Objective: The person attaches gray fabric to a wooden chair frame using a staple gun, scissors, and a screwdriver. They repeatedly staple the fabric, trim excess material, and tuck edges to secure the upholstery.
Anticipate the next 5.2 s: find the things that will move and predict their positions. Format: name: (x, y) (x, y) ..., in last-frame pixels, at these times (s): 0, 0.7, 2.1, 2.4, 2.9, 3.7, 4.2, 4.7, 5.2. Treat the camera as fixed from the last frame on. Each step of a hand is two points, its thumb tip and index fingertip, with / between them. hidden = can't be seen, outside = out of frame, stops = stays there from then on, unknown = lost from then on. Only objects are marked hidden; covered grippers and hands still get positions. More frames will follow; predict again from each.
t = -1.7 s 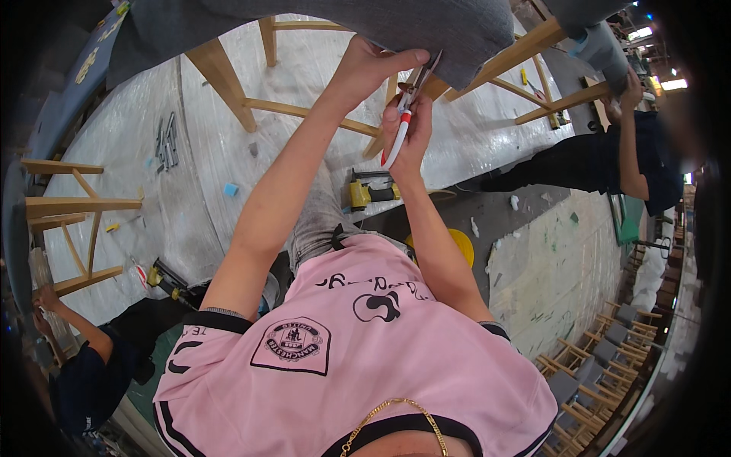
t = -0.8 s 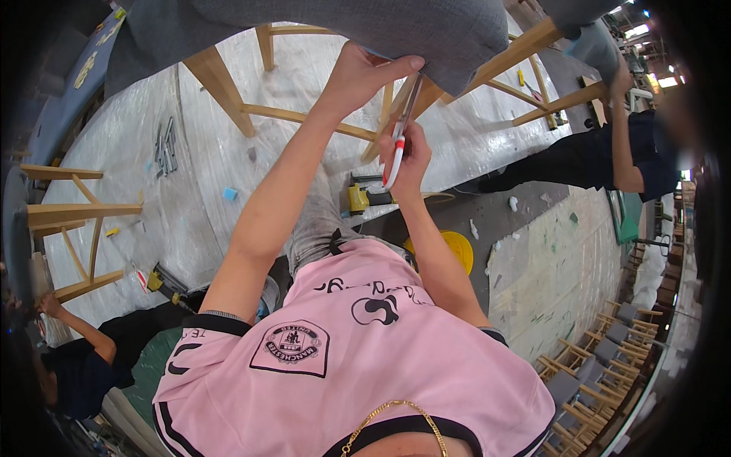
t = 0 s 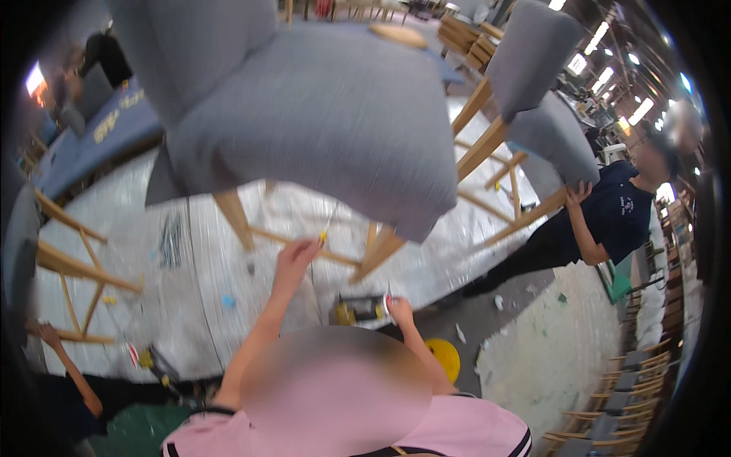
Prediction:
gray upholstered wooden chair: (314, 131) (305, 134) (257, 80) (253, 83) (243, 72) (225, 76) (216, 77) (221, 76) (307, 111)
red and white scissors: (389, 300) (398, 260) hidden hidden (400, 255) stops
left hand: (313, 245)/(313, 238) (174, 153)/(180, 151) (377, 102)/(424, 62) (384, 111)/(434, 72) (422, 107)/(437, 51) (402, 114)/(416, 96) (404, 102)/(407, 88) (405, 108)/(405, 92) (439, 99)/(432, 47)
right hand: (384, 296)/(392, 296) (382, 236)/(380, 222) (401, 121)/(414, 120) (405, 128)/(411, 125) (414, 119)/(376, 121) (416, 127)/(425, 117) (421, 122)/(424, 122) (390, 164)/(372, 165) (406, 127)/(377, 128)

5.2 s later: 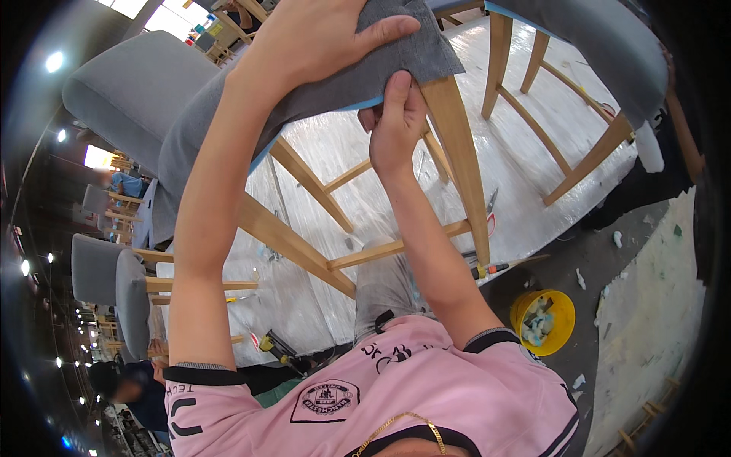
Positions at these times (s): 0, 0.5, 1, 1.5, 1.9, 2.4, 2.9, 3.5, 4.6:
gray upholstered wooden chair: (326, 91) (325, 85) (324, 82) (320, 124) (258, 92) (246, 115) (246, 119) (250, 106) (264, 105)
yellow pneumatic staple gun: (477, 270) (477, 270) (477, 270) (477, 270) (477, 270) (477, 270) (461, 274) (516, 290) (405, 215)
left hand: (414, 23)/outside (403, 30)/outside (401, 5)/outside (417, 83)/outside (411, 94)/outside (392, 80)/outside (396, 73)/outside (396, 65)/outside (376, 48)/outside
right hand: (405, 73)/(376, 87) (398, 78)/(374, 89) (405, 97)/(382, 109) (430, 119)/(410, 102) (418, 96)/(405, 86) (432, 301)/(429, 305) (456, 268)/(456, 272) (514, 277)/(522, 273) (391, 183)/(402, 168)

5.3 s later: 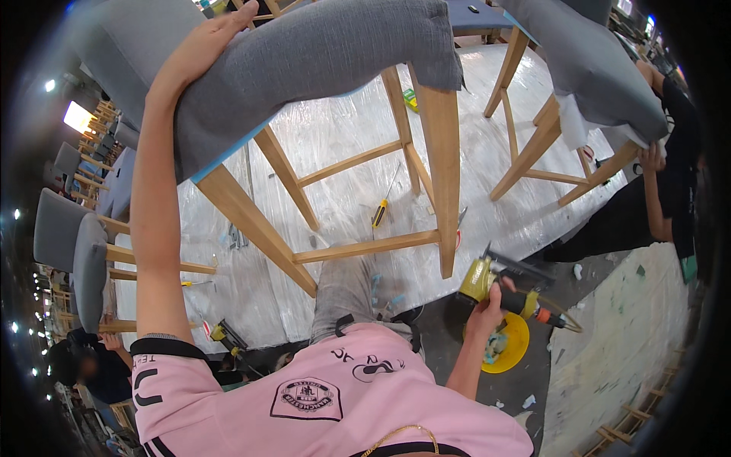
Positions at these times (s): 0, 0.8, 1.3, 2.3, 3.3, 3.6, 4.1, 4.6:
gray upholstered wooden chair: (308, 63) (287, 40) (324, 49) (326, 65) (293, 65) (315, 59) (324, 52) (318, 52)
red and white scissors: (460, 228) (460, 228) (460, 226) (460, 223) (515, 201) (509, 162) (473, 106) (459, 100)
yellow pneumatic staple gun: (503, 288) (419, 282) stops
left hand: (253, 18)/(256, 14) (268, 0)/(272, 12) (278, 44)/(267, 26) (211, 47)/(231, 38) (390, 161)/(377, 149) (381, 103)/(400, 107) (390, 99)/(406, 102) (388, 104)/(406, 110)
right hand: (492, 286)/(502, 279) (420, 288)/(422, 296) (442, 112)/(434, 97) (441, 221)/(447, 221) (494, 214)/(501, 194) (494, 186)/(504, 158) (445, 130)/(474, 117) (432, 128)/(466, 116)

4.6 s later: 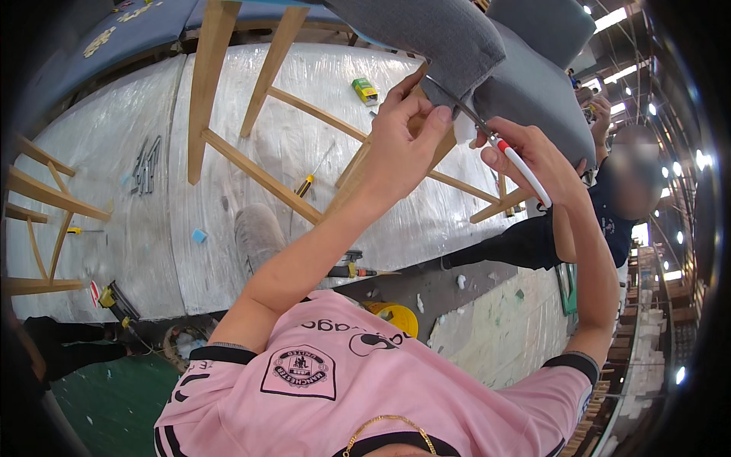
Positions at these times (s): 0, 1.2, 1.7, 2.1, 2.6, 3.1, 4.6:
gray upholstered wooden chair: (411, 29) (381, 23) (354, 32) (309, 29) outside outside outside
red and white scissors: (493, 137) (450, 168) (444, 325) (442, 332) (426, 213) (382, 208) (338, 9)
gray fabric scrap: (439, 101) (422, 155) hidden hidden hidden hidden hidden
left hand: (449, 113)/(445, 120) (408, 152)/(405, 143) (399, 144)/(355, 87) (367, 128)/(311, 73) (287, 6)/outside (280, 7)/outside (200, 8)/(138, 9)
right hand: (480, 152)/(485, 147) (431, 169)/(446, 144) (442, 325)/(448, 324) (435, 331)/(443, 328) (418, 220)/(422, 207) (372, 216)/(374, 200) (313, 35)/(326, 27)

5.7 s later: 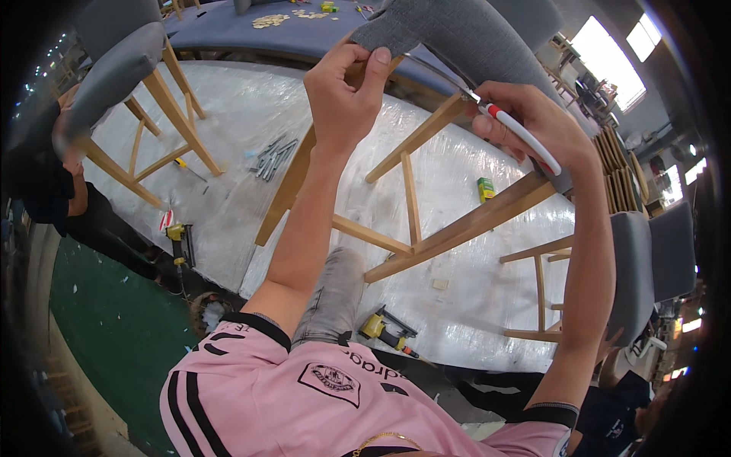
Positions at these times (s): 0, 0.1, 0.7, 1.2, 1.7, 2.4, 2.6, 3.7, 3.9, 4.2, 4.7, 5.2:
gray upholstered wooden chair: (474, 40) (467, 38) (456, 33) (441, 28) (439, 23) (492, 52) (494, 48) (481, 40) (481, 35) (457, 20) (447, 26) (444, 41)
red and white scissors: (485, 106) (480, 101) (455, 98) (424, 88) (402, 81) (406, 71) (413, 70) (416, 359) (415, 367) (432, 357) (428, 308) (430, 305)
gray fabric scrap: hidden hidden hidden (346, 50) (353, 60) (432, 77) (429, 72) hidden hidden hidden hidden hidden
left hand: (387, 51)/(374, 67) (381, 53)/(371, 68) (370, 57)/(362, 73) (363, 62)/(356, 75) (366, 71)/(355, 78) (395, 79)/(388, 71) (397, 71)/(375, 42) (398, 65)/(360, 50) (388, 71)/(350, 57) (376, 96)/(350, 65) (406, 127)/(378, 96) (367, 51)/(368, 42)
right hand: (468, 125)/(477, 119) (464, 119)/(473, 115) (437, 126)/(457, 110) (414, 119)/(439, 108) (391, 107)/(425, 101) (410, 91)/(403, 61) (412, 85)/(401, 61) (411, 392)/(410, 395) (416, 366)/(414, 366) (423, 353)/(431, 354) (433, 303)/(450, 303) (365, 245)/(400, 225)

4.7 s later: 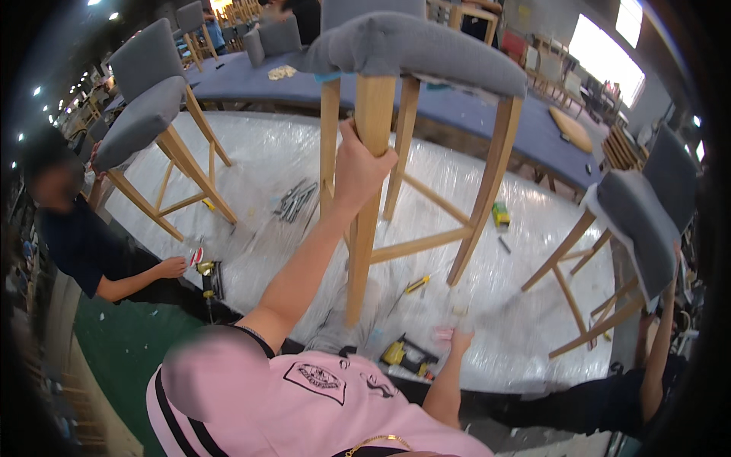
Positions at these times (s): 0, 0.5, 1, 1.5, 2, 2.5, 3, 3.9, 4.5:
gray upholstered wooden chair: (405, 51) (414, 67) (382, 96) (360, 111) (356, 116) (388, 134) (321, 90) (373, 113) (358, 129)
yellow-handled screwdriver: (415, 286) (415, 286) (415, 286) (415, 286) (415, 286) (415, 286) (415, 286) (425, 323) (444, 297)
left hand: (387, 147)/(360, 124) (331, 85)/(336, 79) (318, 105)/(339, 75) (317, 110)/(333, 75) (328, 75)/(341, 70) (326, 81)/(345, 73) (245, 93)/(268, 71) (316, 116)/(325, 79) (312, 143)/(338, 83)
right hand: (455, 329)/(473, 328) (369, 263)/(399, 242) (341, 282)/(363, 250) (291, 210)/(306, 200) (304, 175)/(315, 194) (306, 184)/(313, 189) (415, 312)/(418, 307) (425, 325)/(428, 322) (435, 305)/(453, 277)

